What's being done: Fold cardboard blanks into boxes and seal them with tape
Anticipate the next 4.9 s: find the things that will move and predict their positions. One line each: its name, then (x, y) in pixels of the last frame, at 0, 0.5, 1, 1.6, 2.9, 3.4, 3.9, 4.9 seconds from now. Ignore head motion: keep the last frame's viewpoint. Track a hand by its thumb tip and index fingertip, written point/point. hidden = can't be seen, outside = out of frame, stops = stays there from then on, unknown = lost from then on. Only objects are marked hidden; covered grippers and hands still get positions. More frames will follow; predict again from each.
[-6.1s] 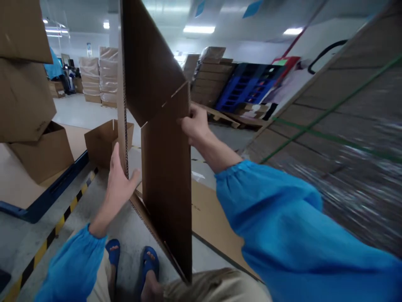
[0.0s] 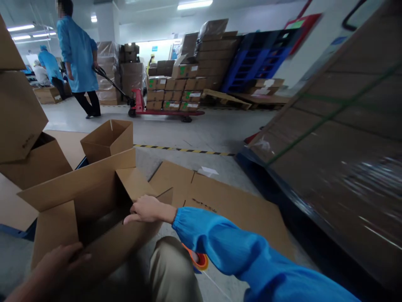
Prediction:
brown cardboard box: (97, 222) (90, 224) (91, 226) (96, 212) (112, 209) (120, 207) (107, 218) (119, 228)
orange and blue tape dispenser: (198, 259) (198, 259) (198, 259) (198, 259) (198, 259) (198, 251) (197, 254) (161, 181)
left hand: (83, 253)/(79, 254) (87, 230)/(84, 224) (96, 238)/(104, 222) (105, 228)/(103, 216) (107, 211)/(98, 203) (107, 209)/(96, 203) (98, 216)/(91, 207) unknown
right hand: (121, 225)/(137, 219) (109, 211)/(117, 202) (109, 202)/(108, 189) (92, 176)/(106, 175) unknown

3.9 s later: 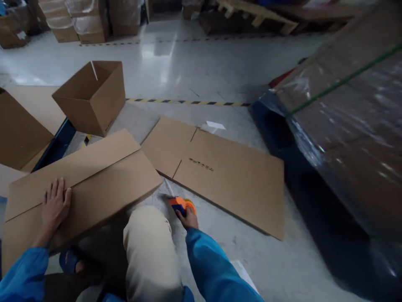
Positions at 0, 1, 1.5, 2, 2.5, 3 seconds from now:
brown cardboard box: (82, 189) (104, 193) (89, 221) (111, 229) (86, 228) (65, 214)
orange and blue tape dispenser: (182, 206) (149, 142) (164, 185) (201, 189) (83, 194) (67, 202)
right hand: (177, 209)/(182, 208) (138, 150)/(146, 148) (138, 190)/(142, 186) (156, 213)/(164, 204) (52, 200)/(67, 199) (30, 198)/(48, 201)

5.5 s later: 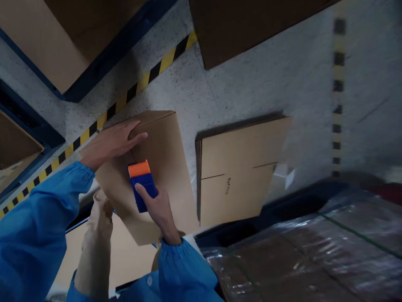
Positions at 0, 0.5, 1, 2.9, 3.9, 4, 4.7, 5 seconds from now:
brown cardboard box: (154, 172) (142, 171) (132, 158) (140, 158) (142, 172) stops
orange and blue tape dispenser: (143, 184) (166, 225) (166, 223) hidden (148, 229) (145, 233) (168, 250) (166, 245)
left hand: (144, 132)/(139, 122) (148, 134)/(139, 119) (178, 169)/(180, 153) (199, 187)/(194, 176) (162, 214)/(157, 218) (155, 210)/(150, 212) (119, 83)/(114, 85) (126, 96)/(119, 99)
right hand: (136, 185)/(139, 193) (162, 224)/(165, 235) (163, 224)/(166, 233) unknown

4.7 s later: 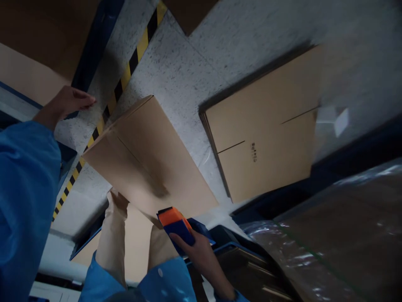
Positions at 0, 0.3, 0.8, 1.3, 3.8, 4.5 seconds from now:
brown cardboard box: (148, 164) (148, 164) (148, 158) (147, 148) (144, 147) (221, 121)
orange and blue tape dispenser: (177, 229) (176, 226) (173, 207) (175, 196) (246, 199) (268, 195)
left hand: (94, 98)/(92, 100) (106, 105)/(103, 108) (121, 114)/(107, 111) (175, 161)/(180, 148) (152, 194)/(142, 183) (229, 184)/(229, 166)
right hand: (171, 232)/(178, 240) (170, 229)/(177, 236) (169, 208)/(176, 217) (171, 196)/(176, 201) (250, 199)/(236, 198) (254, 196)/(247, 195)

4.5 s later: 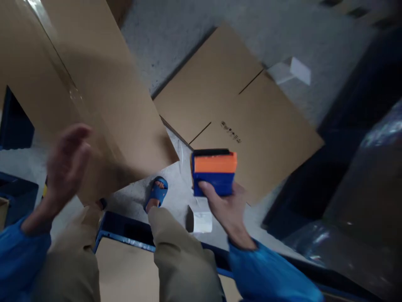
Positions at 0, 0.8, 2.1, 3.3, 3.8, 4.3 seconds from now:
brown cardboard box: (85, 92) (88, 132) stops
orange and blue tape dispenser: (214, 172) outside (245, 165) (190, 154) hidden hidden
left hand: (104, 158)/(105, 136) outside (81, 207)/(83, 203) (84, 200)/(82, 194) (85, 205)/(75, 188) (106, 215)/(84, 206)
right hand: (192, 179)/(197, 183) outside (240, 178)/(262, 169) (180, 161)/(196, 151) unknown

